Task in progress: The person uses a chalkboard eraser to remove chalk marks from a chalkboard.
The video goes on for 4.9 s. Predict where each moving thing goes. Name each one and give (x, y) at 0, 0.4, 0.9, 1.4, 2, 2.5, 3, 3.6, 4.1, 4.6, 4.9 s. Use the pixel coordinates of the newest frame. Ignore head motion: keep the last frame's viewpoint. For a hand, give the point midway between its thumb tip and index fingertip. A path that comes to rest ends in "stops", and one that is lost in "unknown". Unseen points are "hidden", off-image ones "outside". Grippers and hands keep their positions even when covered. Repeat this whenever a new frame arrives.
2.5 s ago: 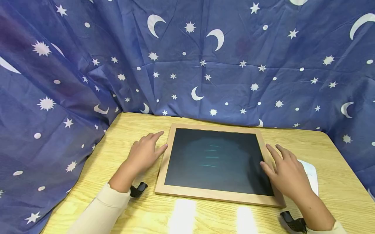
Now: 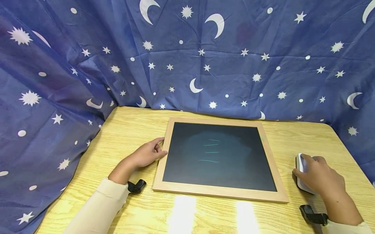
white chalkboard eraser: (305, 173) (303, 173) (301, 169) (299, 162) (288, 151) (267, 152) (245, 155) (230, 154) (223, 147) (220, 137) (217, 134)
right hand: (297, 163) (297, 162) (298, 162) (294, 157) (283, 149) (263, 151) (244, 154) (230, 155) (223, 148) (220, 139) (215, 137)

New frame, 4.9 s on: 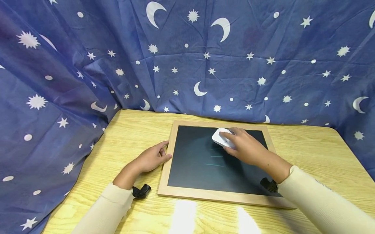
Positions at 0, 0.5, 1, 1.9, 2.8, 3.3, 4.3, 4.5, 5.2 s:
white chalkboard eraser: (225, 138) (222, 138) (222, 139) (236, 141) (229, 141) (222, 140) (238, 144) (238, 143) (224, 141)
right hand: (221, 141) (218, 139) (217, 140) (232, 142) (226, 142) (218, 142) (235, 146) (235, 146) (221, 143)

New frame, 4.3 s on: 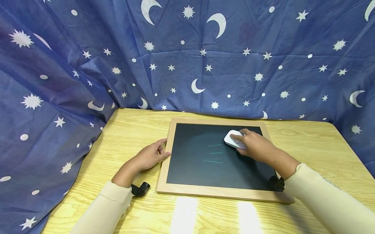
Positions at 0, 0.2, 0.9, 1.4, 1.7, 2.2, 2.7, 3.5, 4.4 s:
white chalkboard eraser: (236, 140) (235, 140) (222, 138) (231, 139) (239, 141) (230, 140) (219, 137) (241, 141) (220, 138)
right hand: (233, 143) (233, 142) (219, 140) (228, 141) (235, 143) (227, 142) (216, 140) (237, 144) (217, 141)

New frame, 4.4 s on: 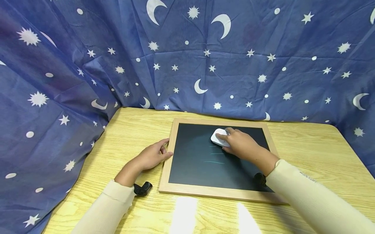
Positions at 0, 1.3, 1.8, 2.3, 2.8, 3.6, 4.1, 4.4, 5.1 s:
white chalkboard eraser: (223, 138) (235, 141) (218, 139) (222, 138) (240, 141) (240, 142) (219, 142) (213, 144) (242, 144)
right hand: (219, 142) (232, 143) (215, 141) (219, 141) (237, 143) (237, 145) (216, 146) (210, 146) (239, 147)

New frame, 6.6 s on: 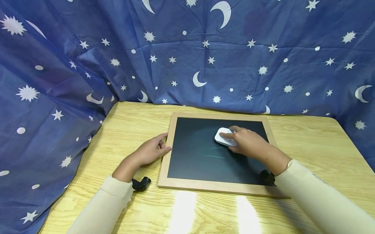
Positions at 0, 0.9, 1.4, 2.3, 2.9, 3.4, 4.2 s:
white chalkboard eraser: (227, 138) (226, 139) (212, 139) (244, 143) (215, 139) (219, 139) (247, 145)
right hand: (224, 141) (223, 142) (209, 143) (241, 146) (212, 143) (216, 142) (244, 148)

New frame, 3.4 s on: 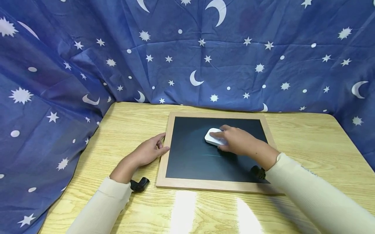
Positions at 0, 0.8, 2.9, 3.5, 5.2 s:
white chalkboard eraser: (217, 138) (245, 144) (236, 145) (217, 142) (231, 145)
right hand: (214, 141) (242, 146) (232, 148) (215, 146) (228, 149)

